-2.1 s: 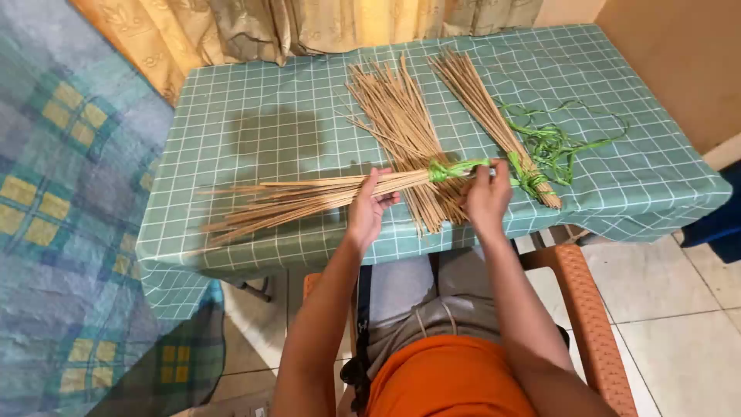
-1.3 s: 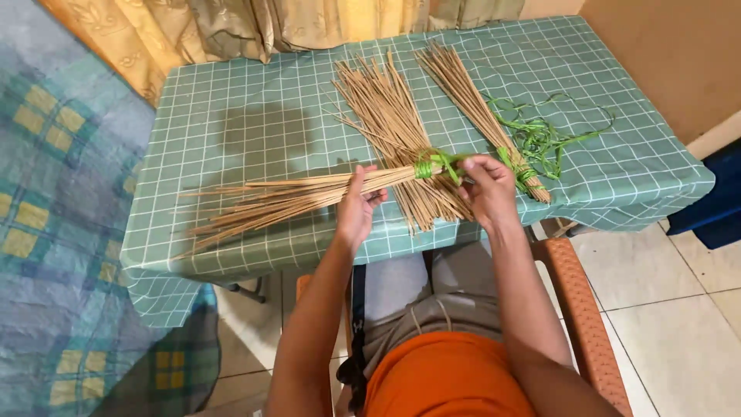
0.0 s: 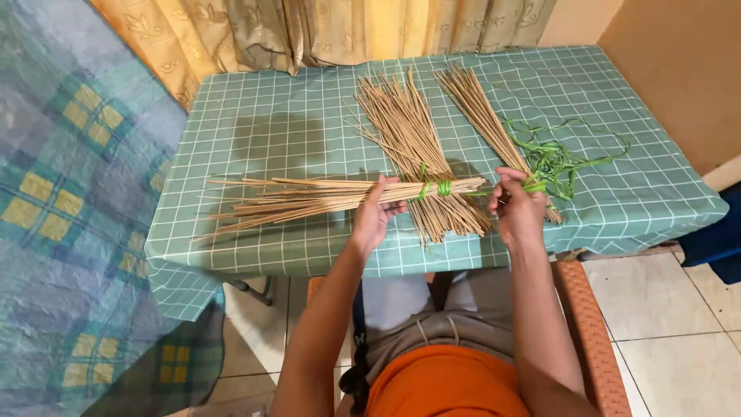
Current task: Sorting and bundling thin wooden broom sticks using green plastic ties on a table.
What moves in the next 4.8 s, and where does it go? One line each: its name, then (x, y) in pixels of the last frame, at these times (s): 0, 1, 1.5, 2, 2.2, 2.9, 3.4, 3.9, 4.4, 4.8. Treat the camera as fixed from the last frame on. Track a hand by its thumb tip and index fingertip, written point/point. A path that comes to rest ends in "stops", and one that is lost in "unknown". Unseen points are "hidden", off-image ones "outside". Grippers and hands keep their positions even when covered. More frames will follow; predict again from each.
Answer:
green plastic tie: (452, 188) (474, 171) (466, 181) (449, 188) (450, 190) (452, 192) (449, 195) (436, 192) (427, 193) (440, 191)
left hand: (382, 179)/(398, 180) (362, 178)/(377, 176) (368, 181)/(382, 181) (371, 182)/(383, 176) (372, 182)/(385, 179) (374, 184)/(388, 182) (376, 185)/(390, 182) stops
right hand: (505, 178)/(501, 171) (550, 179)/(560, 166) (536, 175)/(544, 169) (514, 178)/(525, 162) (491, 180)/(494, 167) (511, 181)/(505, 171) (501, 177)/(492, 171) (431, 203)/(434, 178) (429, 203)/(428, 186) (439, 198)/(438, 183)

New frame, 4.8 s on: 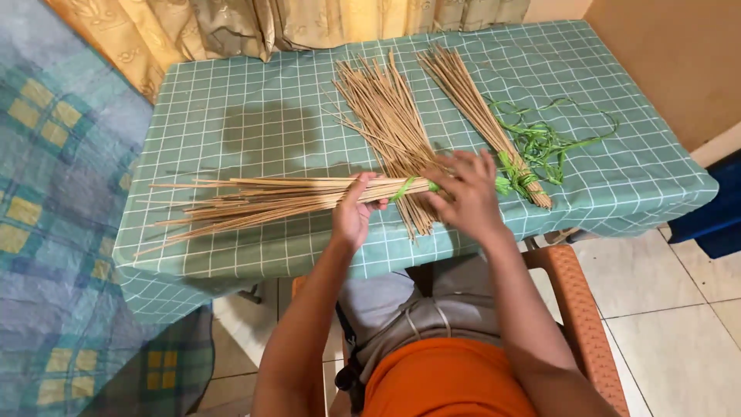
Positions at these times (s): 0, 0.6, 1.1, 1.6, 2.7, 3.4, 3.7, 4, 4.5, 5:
bundle of thin wooden sticks: (307, 195) (314, 193) (309, 193) (299, 195) (320, 134) (394, 131) hidden hidden hidden hidden
green plastic tie: (426, 185) (489, 185) (518, 149) (524, 145) (524, 145) (524, 145) (521, 132) (520, 132) (533, 128) (538, 126)
right hand: (425, 191)/(423, 176) (515, 152)/(518, 147) (559, 147)/(588, 105) (404, 188)/(403, 178) (405, 196)/(407, 183) (433, 180)/(434, 162) (493, 166)/(487, 149) (495, 168)/(492, 135) (525, 119)/(512, 122) (513, 165)/(531, 164)

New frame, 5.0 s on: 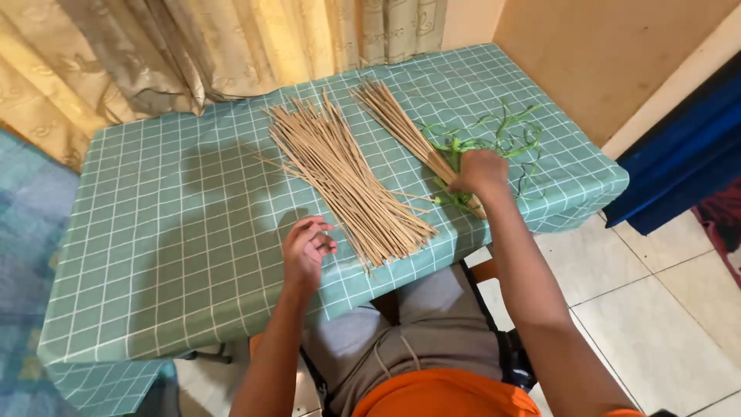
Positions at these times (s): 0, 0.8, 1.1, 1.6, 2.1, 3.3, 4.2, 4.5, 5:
bundle of thin wooden sticks: (418, 144) (410, 128) (392, 102) (320, 168) (274, 207) (261, 235) stops
green plastic tie: (461, 198) hidden hidden (400, 167) hidden (355, 204) (345, 194) stops
left hand: (315, 224)/(321, 220) (319, 220)/(326, 217) (317, 222)/(323, 220) (346, 223)/(350, 234) (342, 195)/(350, 196) (317, 205)/(313, 210) (298, 200)/(304, 204) stops
right hand: (451, 184)/(467, 181) (440, 167)/(455, 169) (430, 149)/(441, 146) (397, 190)/(393, 174) (366, 222)/(360, 207) (382, 205)/(378, 201) (397, 189)/(387, 172) (402, 189)/(392, 183) (401, 178)/(394, 175)

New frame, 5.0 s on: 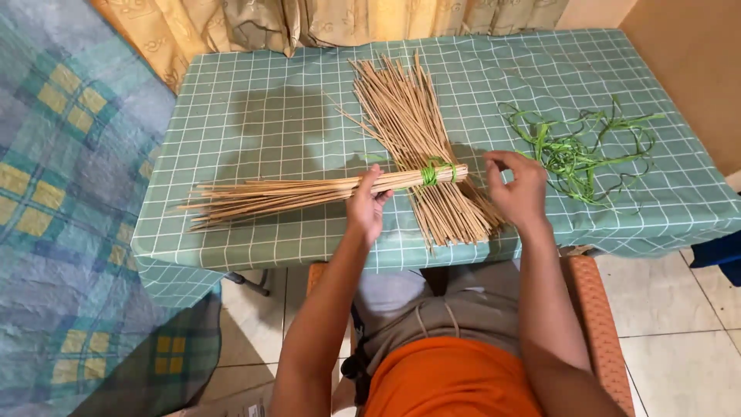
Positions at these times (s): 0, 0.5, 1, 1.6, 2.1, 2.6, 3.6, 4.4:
bundle of thin wooden sticks: (331, 190) (333, 189) (332, 189) (331, 188) (333, 188) (334, 188) (336, 205) (314, 192)
green plastic tie: (431, 174) (433, 173) (437, 176) (444, 172) (438, 177) (444, 180) (455, 173) (581, 143)
left hand: (377, 169)/(376, 172) (380, 168)/(378, 171) (385, 170)/(382, 172) (377, 166)/(378, 173) (381, 166)/(382, 174) (386, 168)/(383, 175) (404, 173)/(404, 177) (366, 172)/(363, 174)
right hand: (490, 163)/(483, 159) (485, 170)/(480, 163) (455, 183)/(455, 175) (513, 166)/(503, 170) (516, 173)/(496, 158) (486, 165)/(480, 156) (453, 173)/(454, 199) (618, 126)/(623, 137)

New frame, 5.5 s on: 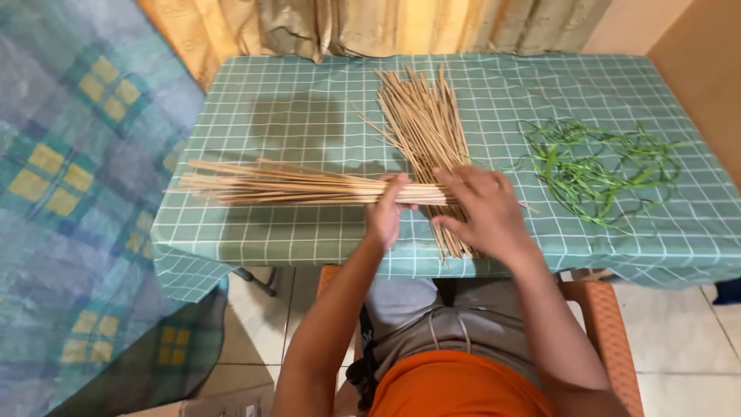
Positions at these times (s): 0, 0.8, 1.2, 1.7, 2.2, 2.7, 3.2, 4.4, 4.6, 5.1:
bundle of thin wooden sticks: (330, 188) (422, 133) (430, 150) hidden hidden hidden hidden hidden hidden hidden
left hand: (404, 176)/(402, 183) (418, 178)/(421, 179) (414, 183)/(415, 183) (402, 181)/(404, 183) (400, 180)/(402, 182) (401, 183)/(403, 185) (406, 175)/(404, 167) (414, 178)/(430, 180) stops
right hand: (435, 220)/(437, 174) (464, 197)/(470, 172) (450, 196)/(454, 182) (521, 170)/(523, 161) (525, 177)/(529, 164) (574, 140)/(575, 140) (518, 174)/(513, 166) (467, 197)/(472, 200) (460, 200)/(466, 202) (477, 188)/(477, 188)

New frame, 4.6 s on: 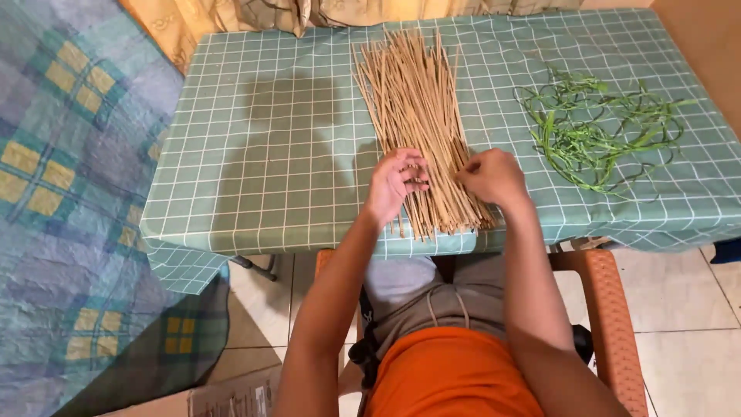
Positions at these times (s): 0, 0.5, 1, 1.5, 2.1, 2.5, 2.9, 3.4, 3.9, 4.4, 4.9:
small bunch of wooden sticks: hidden (457, 125) (406, 131) (399, 124) (411, 123) (404, 130) (401, 126) (409, 124) (401, 130) (405, 130) (397, 131)
right hand: (456, 173)/(462, 175) (473, 159)/(472, 160) (433, 181)/(434, 189) (463, 179)/(464, 181) (423, 183)/(420, 181) (430, 225)/(433, 216) (426, 213)/(440, 214) (449, 182)/(458, 184) (476, 163)/(473, 166) (435, 186)/(431, 187) (443, 232)/(439, 217)

